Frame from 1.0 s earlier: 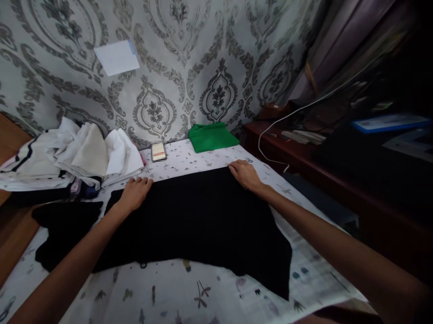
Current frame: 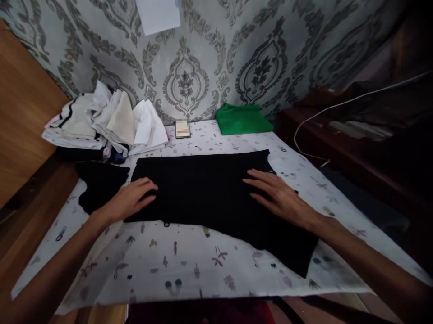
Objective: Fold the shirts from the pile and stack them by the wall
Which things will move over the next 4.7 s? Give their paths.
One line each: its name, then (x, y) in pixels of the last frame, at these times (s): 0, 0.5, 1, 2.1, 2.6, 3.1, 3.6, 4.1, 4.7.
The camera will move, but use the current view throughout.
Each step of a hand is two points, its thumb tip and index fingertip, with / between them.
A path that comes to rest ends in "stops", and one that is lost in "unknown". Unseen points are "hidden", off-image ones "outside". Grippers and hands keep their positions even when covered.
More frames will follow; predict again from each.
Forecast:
black T-shirt: (206, 193) (207, 196) (203, 196) (203, 184) (201, 184) (205, 183) (206, 182) (207, 181) (231, 179)
left hand: (154, 194)/(157, 190) (142, 223)/(145, 210) (129, 234)/(130, 228) (136, 194)/(133, 194) (135, 189)/(133, 184) (161, 212)/(160, 190) (142, 158)/(146, 156) (142, 155)/(143, 153) (208, 148)/(202, 150)
right hand: (254, 192)/(242, 181) (316, 256)/(284, 239) (315, 251)/(287, 242) (286, 189)/(283, 179) (276, 185)/(269, 174) (248, 193)/(245, 176) (134, 228)/(136, 213) (141, 203)/(137, 202) (204, 202)/(216, 198)

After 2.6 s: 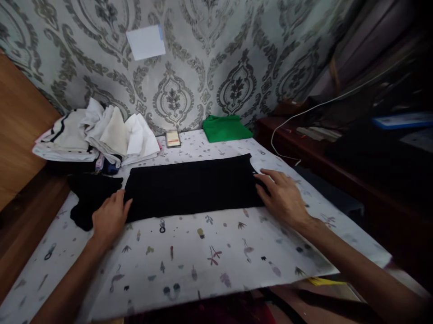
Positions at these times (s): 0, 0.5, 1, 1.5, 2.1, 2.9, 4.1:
black T-shirt: (193, 188) (196, 187) (197, 186) (198, 185) (219, 182) (215, 182) (208, 188)
left hand: (130, 198)/(127, 193) (156, 218)/(154, 197) (135, 168)/(138, 166) (135, 165)/(136, 163) (197, 155)/(192, 157) (195, 158)/(190, 163) (174, 162)/(175, 162)
right hand: (257, 184)/(251, 175) (235, 194)/(232, 178) (129, 237)/(131, 222) (136, 210)/(132, 210) (196, 204)/(207, 200) (202, 203)/(206, 202) (195, 159)/(195, 156)

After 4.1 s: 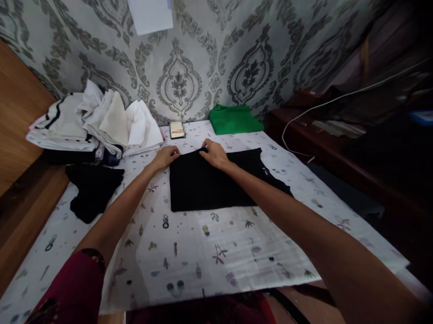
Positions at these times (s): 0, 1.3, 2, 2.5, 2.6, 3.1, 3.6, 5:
black T-shirt: (213, 183) (221, 180) (225, 179) (230, 178) (233, 178) (259, 174) (258, 175) (256, 179)
left hand: (178, 155)/(179, 155) (226, 205)/(224, 202) (177, 154)/(175, 155) (188, 175)/(179, 173) (201, 160)/(192, 158) (266, 164)/(262, 153) (279, 174)/(270, 161) (247, 209)/(231, 180)
right hand: (201, 152)/(201, 148) (207, 153)/(207, 149) (192, 171)/(196, 159) (200, 160)/(197, 157) (214, 148)/(203, 147) (286, 145)/(243, 152) unknown

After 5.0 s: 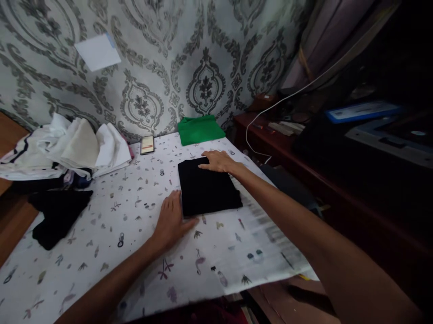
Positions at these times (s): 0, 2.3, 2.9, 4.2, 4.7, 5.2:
black T-shirt: (208, 186) (199, 129) stops
black sleeveless top: (59, 214) (59, 214) (82, 209) (117, 216) (101, 214) (125, 210)
left hand: (196, 217)/(183, 190) (168, 172)/(169, 162) (90, 198)/(86, 202) (82, 206)/(90, 199) (29, 207)/(30, 202) (51, 182)/(56, 179)
right hand: (199, 166)/(202, 158) (215, 136)/(222, 128) (143, 205)/(142, 201) (124, 216)/(134, 212) (130, 200)/(144, 197) (173, 151)/(178, 151)

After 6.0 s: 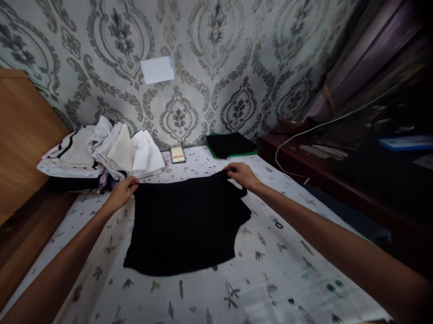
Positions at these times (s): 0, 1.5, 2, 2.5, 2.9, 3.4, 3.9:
black sleeveless top: (184, 222) (191, 218) (188, 218) (188, 209) (191, 211) stops
left hand: (137, 185)/(139, 184) (174, 227)/(179, 220) (185, 199)/(185, 192) (212, 234)/(213, 224) (227, 249)/(231, 252) (224, 249)/(227, 252) (217, 240)/(221, 245)
right hand: (227, 171)/(222, 170) (253, 197)/(245, 192) (237, 178)/(235, 174) (254, 186)/(248, 181) (260, 193)/(260, 192) (249, 180)/(249, 175) (247, 165)/(242, 161)

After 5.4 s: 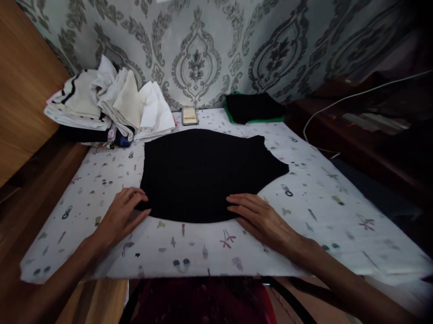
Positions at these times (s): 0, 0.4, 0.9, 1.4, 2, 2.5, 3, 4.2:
black sleeveless top: (203, 175) (205, 173) (205, 162) (205, 161) (207, 161) (204, 169) (206, 167) (208, 167)
left hand: (149, 209)/(149, 201) (139, 208)/(145, 210) (147, 172)/(146, 172) (147, 176)/(148, 173) (137, 180)/(147, 180) (168, 137)/(169, 136) (158, 149)/(165, 148) (171, 167)/(169, 155)
right hand: (237, 214)/(226, 211) (243, 211)/(231, 211) (229, 169)/(230, 175) (231, 169)/(228, 164) (224, 168)/(218, 168) (203, 131)/(201, 131) (212, 148)/(210, 148) (208, 153)/(207, 144)

